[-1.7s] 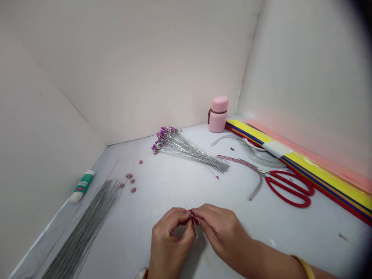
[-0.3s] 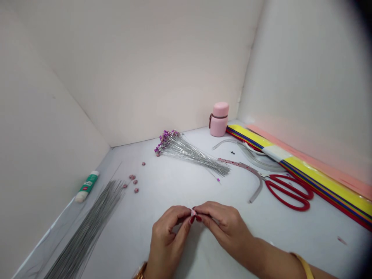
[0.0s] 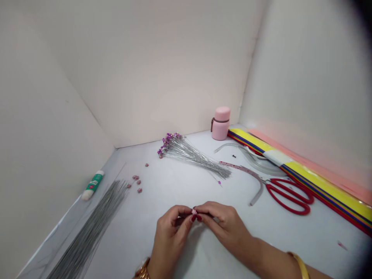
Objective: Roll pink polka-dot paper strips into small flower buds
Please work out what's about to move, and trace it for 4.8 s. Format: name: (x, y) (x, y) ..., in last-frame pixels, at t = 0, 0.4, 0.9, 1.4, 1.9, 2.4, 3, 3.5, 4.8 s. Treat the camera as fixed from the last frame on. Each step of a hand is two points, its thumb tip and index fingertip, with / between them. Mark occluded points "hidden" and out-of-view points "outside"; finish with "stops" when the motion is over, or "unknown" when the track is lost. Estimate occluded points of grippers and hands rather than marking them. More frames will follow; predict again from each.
small pink polka-dot paper bud: (194, 212) (141, 182) stops
bunch of pink polka-dot paper strips: (249, 170) (249, 170) (246, 172) (254, 187) (205, 240) (214, 240) (241, 204) (270, 166) (257, 172)
single pink polka-dot paper strip: hidden hidden hidden hidden hidden hidden (189, 232) (174, 202) (197, 216)
left hand: (191, 215)/(195, 214) (157, 195)/(153, 186) (176, 210)/(183, 209) (182, 211)/(185, 208) (192, 215)/(193, 228) (196, 216)/(196, 215) (181, 208)/(178, 218) (176, 205)/(175, 216) (190, 220)/(196, 215)
right hand: (201, 216)/(191, 214) (208, 204)/(200, 201) (241, 172)/(235, 167) (241, 167)/(240, 173) (194, 229)/(198, 231) (196, 217)/(201, 224) (224, 189)/(222, 182) (261, 163)/(263, 157) (199, 216)/(195, 210)

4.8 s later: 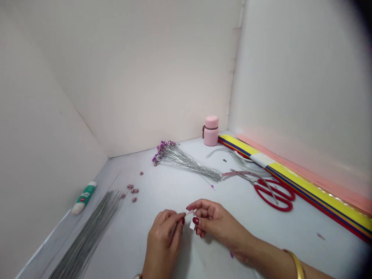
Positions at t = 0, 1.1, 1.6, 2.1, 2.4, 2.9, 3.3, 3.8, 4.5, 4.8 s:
single pink polka-dot paper strip: (191, 219) (174, 212) (187, 228) (195, 234) (198, 238) (196, 216) (193, 210) stops
left hand: (184, 224)/(190, 219) (175, 209)/(175, 215) (183, 216)/(185, 223) (193, 225)/(196, 233) (196, 230)/(198, 243) (197, 233)/(197, 250) (194, 227)/(197, 238) (193, 230)/(197, 242) (191, 225)/(194, 234) (191, 227)/(195, 231)
right hand: (192, 218)/(189, 213) (203, 212)/(203, 217) (185, 229)/(192, 241) (191, 222)/(193, 217) (195, 213)/(195, 218) (195, 208)/(196, 220) (193, 215)/(197, 227) stops

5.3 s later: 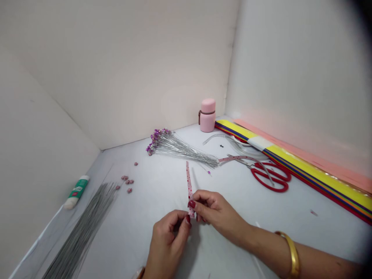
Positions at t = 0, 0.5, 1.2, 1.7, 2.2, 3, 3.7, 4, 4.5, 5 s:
left hand: (190, 219)/(195, 226) (189, 218)/(193, 216) (190, 216)/(191, 216) (192, 216)/(192, 217) (189, 218)/(195, 220) (190, 220)/(197, 219) (193, 214)/(196, 222) stops

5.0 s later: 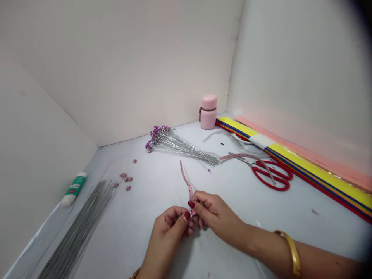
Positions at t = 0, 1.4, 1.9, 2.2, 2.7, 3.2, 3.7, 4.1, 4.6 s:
single pink polka-dot paper strip: (191, 195) (193, 196) (194, 194) (193, 192) (189, 198) (189, 203) (188, 207) (187, 210) (186, 213)
left hand: (192, 213)/(195, 221) (191, 218)/(195, 216) (189, 211)/(191, 218) (188, 213)/(192, 224) (186, 212)/(189, 220) (185, 215)/(185, 221) (187, 214)/(189, 210) (187, 210)/(189, 212) (183, 207)/(186, 219)
right hand: (190, 202)/(196, 216) (190, 204)/(196, 220) (191, 201)/(198, 215) (192, 199)/(197, 215) (191, 207)/(187, 211) (190, 210)/(187, 215) (190, 210)/(190, 219) (189, 209)/(191, 221) (187, 210)/(190, 224)

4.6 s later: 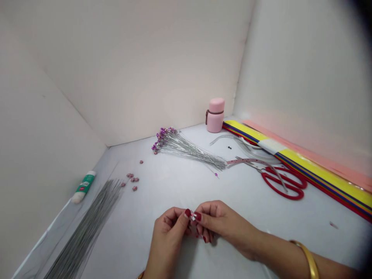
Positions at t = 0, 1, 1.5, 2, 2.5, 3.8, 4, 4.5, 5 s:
single pink polka-dot paper strip: (192, 217) (193, 218) (195, 214) (193, 217) (197, 220) (193, 216) (197, 223) stops
left hand: (190, 210)/(192, 223) (189, 213)/(192, 219) (191, 218)/(196, 210) (190, 214)/(191, 215) (189, 218)/(194, 210) (189, 212)/(189, 213) (188, 218)/(192, 216) (192, 217)/(194, 212) (192, 213)/(193, 214)
right hand: (194, 214)/(197, 228) (193, 218)/(195, 228) (195, 210)/(195, 223) (193, 215)/(193, 227) (194, 209)/(191, 220) (194, 217)/(195, 227) (196, 212)/(195, 226) (197, 209)/(192, 218) (194, 210)/(196, 224)

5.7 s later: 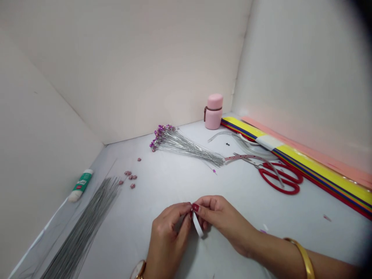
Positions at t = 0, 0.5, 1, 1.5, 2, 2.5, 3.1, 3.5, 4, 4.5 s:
left hand: (190, 218)/(196, 211) (192, 211)/(193, 211) (187, 210)/(187, 208) (188, 209)/(191, 205) (187, 209)/(190, 210) (187, 211)/(192, 205) (186, 211)/(189, 210) (188, 214)/(194, 211) (189, 209)/(192, 211) (189, 216)/(196, 210)
right hand: (193, 205)/(192, 217) (192, 207)/(192, 218) (191, 210)/(192, 219) (193, 206)/(191, 212) (190, 211)/(192, 217) (192, 204)/(188, 209) (192, 210)/(193, 220) stops

